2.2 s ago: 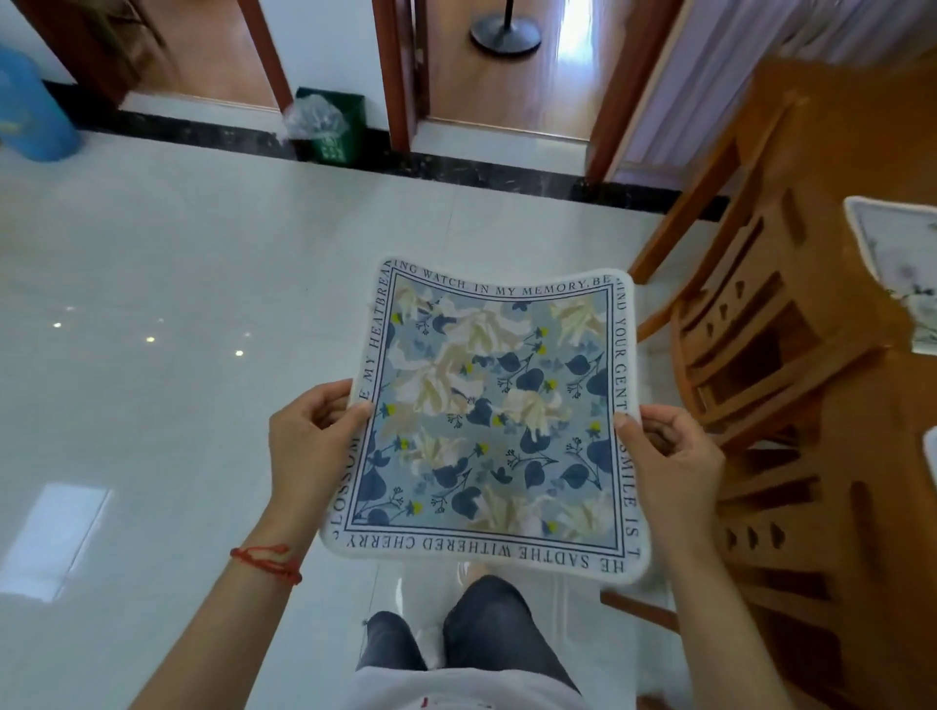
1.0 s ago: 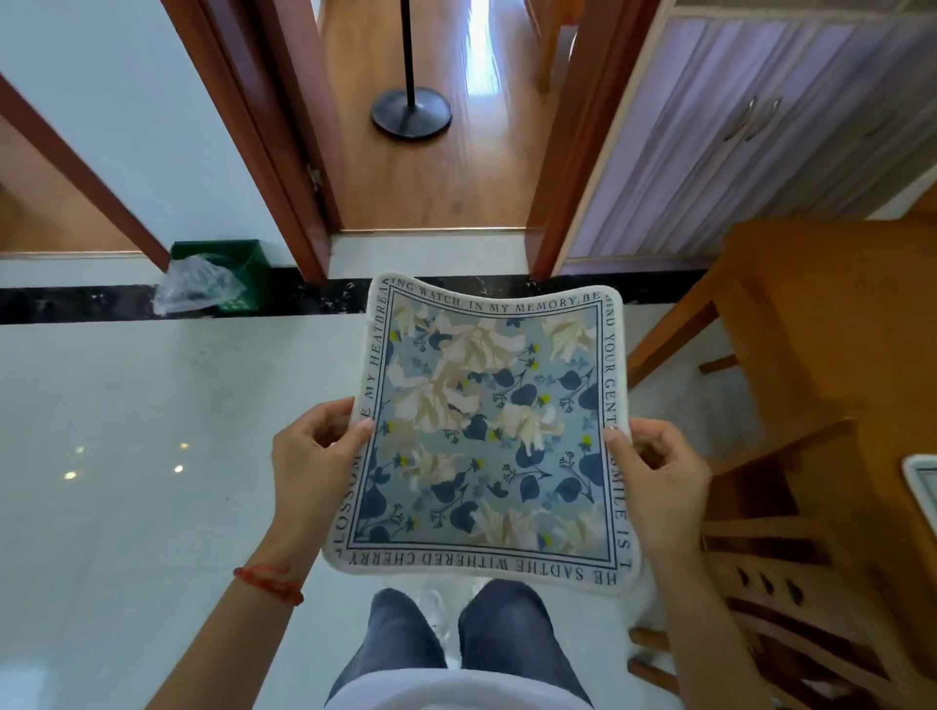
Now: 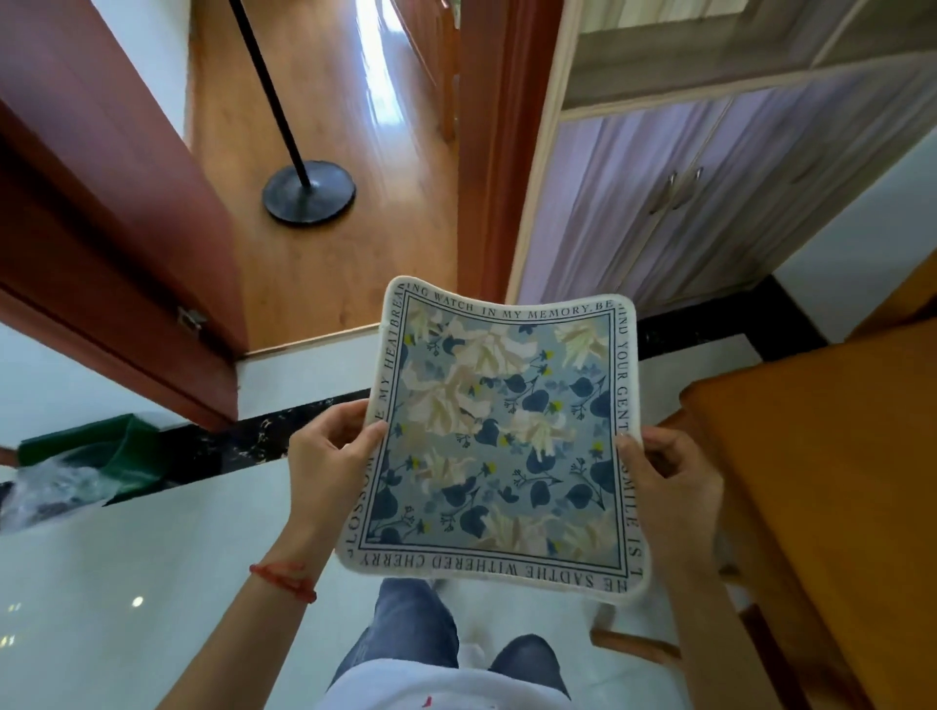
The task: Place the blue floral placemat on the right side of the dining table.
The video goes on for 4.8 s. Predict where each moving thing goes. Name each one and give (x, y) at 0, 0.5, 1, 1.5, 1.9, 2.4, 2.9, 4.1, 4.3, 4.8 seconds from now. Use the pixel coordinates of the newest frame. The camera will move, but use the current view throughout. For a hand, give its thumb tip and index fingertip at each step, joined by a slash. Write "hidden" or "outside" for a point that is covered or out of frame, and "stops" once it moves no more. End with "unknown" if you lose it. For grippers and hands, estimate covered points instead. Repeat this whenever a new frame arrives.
blue placemat with white flowers and lettered border: (498, 436) (543, 291) (671, 243) (774, 200) (836, 148) outside outside outside outside outside
left hand: (385, 420)/(386, 405) (460, 261)/(464, 250) (594, 204)/(605, 194) (702, 161)/(708, 156) (766, 120)/(781, 108) (861, 96)/(873, 86) outside outside outside outside
right hand: (618, 435)/(628, 434) (643, 326)/(647, 323) (760, 293)/(766, 292) (861, 252)/(870, 250) (915, 200)/(924, 199) outside outside outside outside outside

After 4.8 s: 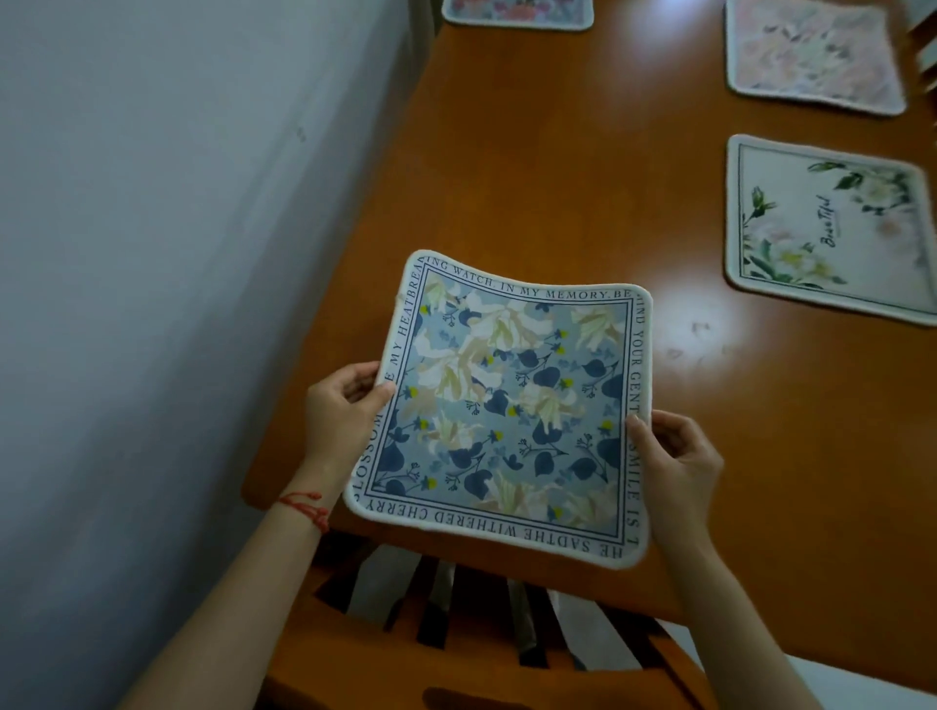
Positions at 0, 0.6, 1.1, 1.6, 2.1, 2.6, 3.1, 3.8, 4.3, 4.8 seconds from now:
left hand: (392, 384)/(388, 364) (407, 377)/(401, 362) (402, 387)/(393, 359) (414, 388)/(404, 357) (412, 391)/(404, 361) (413, 388)/(408, 360) (525, 410)/(517, 375) (786, 568)/(747, 514) outside outside
right hand: (628, 419)/(635, 417) (629, 423)/(632, 422) (632, 431)/(647, 411) (639, 431)/(657, 408) (639, 434)/(657, 411) (638, 433)/(657, 411) (658, 448)/(682, 420) (879, 692)/(907, 675) outside outside

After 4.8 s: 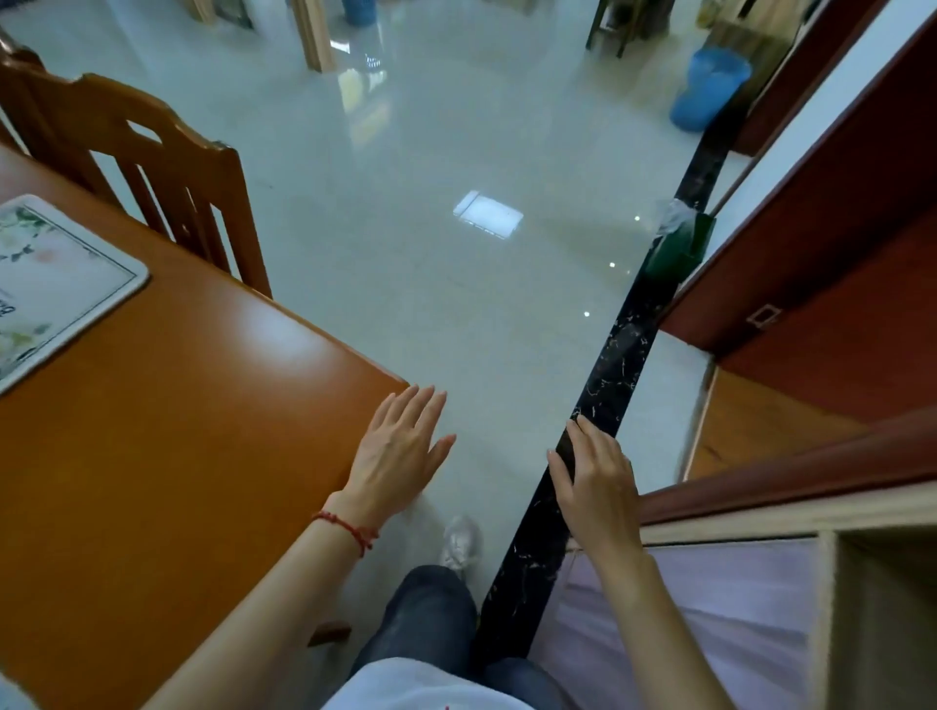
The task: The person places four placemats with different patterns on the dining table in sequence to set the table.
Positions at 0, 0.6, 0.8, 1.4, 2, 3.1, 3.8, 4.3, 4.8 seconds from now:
left hand: (454, 423)/(433, 405) (507, 264)/(483, 269) (518, 232)/(494, 244) (505, 154)/(480, 175) (379, 120)/(362, 149) outside/(189, 24) outside outside outside
right hand: (552, 451)/(569, 432) (599, 288)/(610, 283) (602, 256)/(614, 252) (573, 130)/(571, 149) (428, 94)/(428, 110) outside outside outside outside

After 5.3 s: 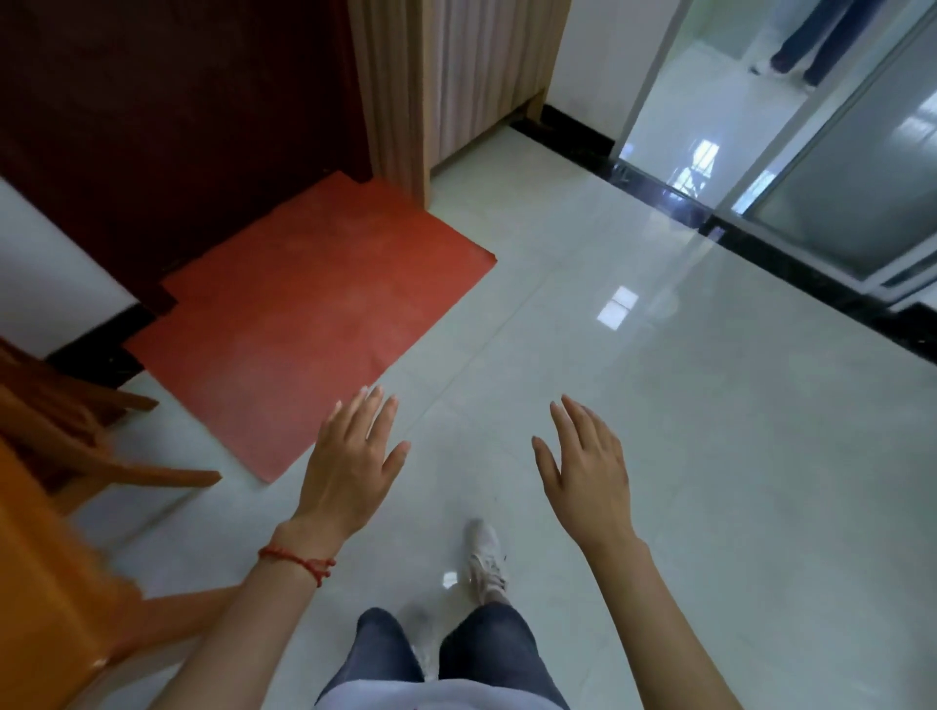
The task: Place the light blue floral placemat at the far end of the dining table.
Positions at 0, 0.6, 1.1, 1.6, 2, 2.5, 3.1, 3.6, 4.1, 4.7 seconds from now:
left hand: (405, 426)/(383, 406) (333, 302)/(304, 309) (181, 257)/(164, 282) (82, 174)/(73, 206) (33, 113)/(21, 148) outside outside outside outside outside
right hand: (541, 430)/(555, 410) (439, 259)/(443, 248) (276, 199)/(285, 199) (184, 133)/(191, 129) (113, 65)/(113, 60) outside outside outside outside outside

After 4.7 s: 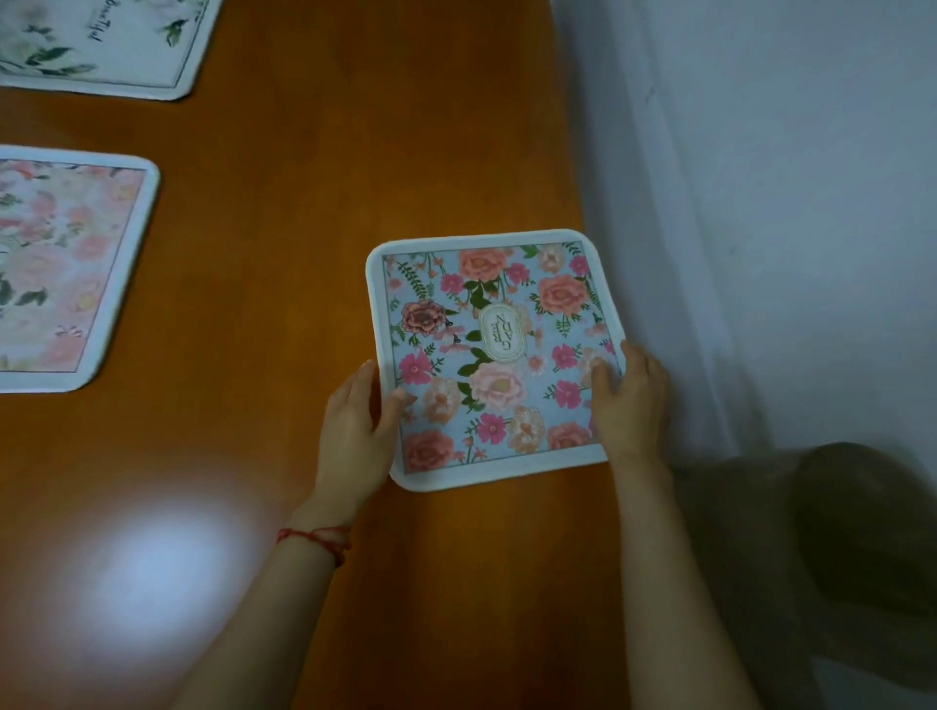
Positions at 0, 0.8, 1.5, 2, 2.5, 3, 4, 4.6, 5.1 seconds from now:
light blue placemat with pink roses: (495, 351) (488, 356) (425, 418) (360, 518) (326, 554) (352, 533) (343, 509) (343, 508) (352, 501)
left hand: (400, 386)/(380, 359) (375, 379)/(377, 350) (275, 431)/(272, 404) (148, 567)/(155, 528) (115, 599)/(127, 567) (173, 570)/(179, 549) (189, 591)/(206, 559) (193, 479)/(189, 439) (239, 426)/(245, 386)
right hand: (596, 358)/(615, 346) (606, 362)/(611, 367) (570, 414)/(569, 405) (528, 515)/(534, 510) (482, 565)/(488, 552) (488, 554)/(497, 543) (453, 481)/(472, 447) (465, 576)/(496, 536) (451, 620)/(491, 584)

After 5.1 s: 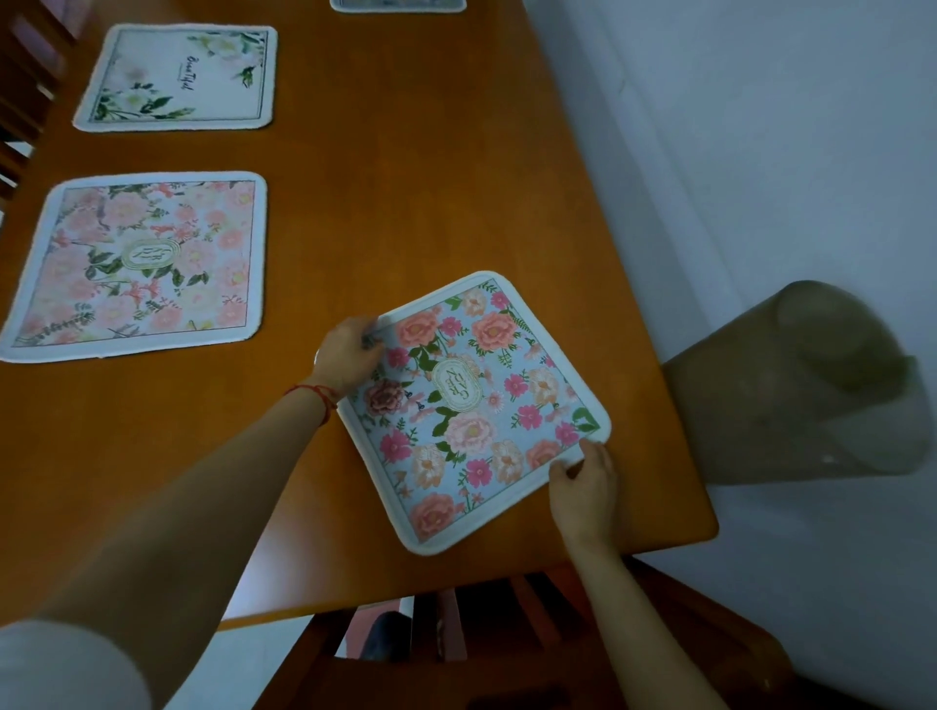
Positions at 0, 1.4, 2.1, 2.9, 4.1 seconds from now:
left hand: (381, 343)/(375, 319) (366, 392)/(366, 365) (364, 439)/(356, 410) (388, 351)/(388, 334) (354, 416)/(350, 390)
right hand: (556, 458)/(577, 436) (556, 393)/(562, 368) (551, 362)/(565, 338) (591, 440)/(603, 422) (567, 397)/(566, 370)

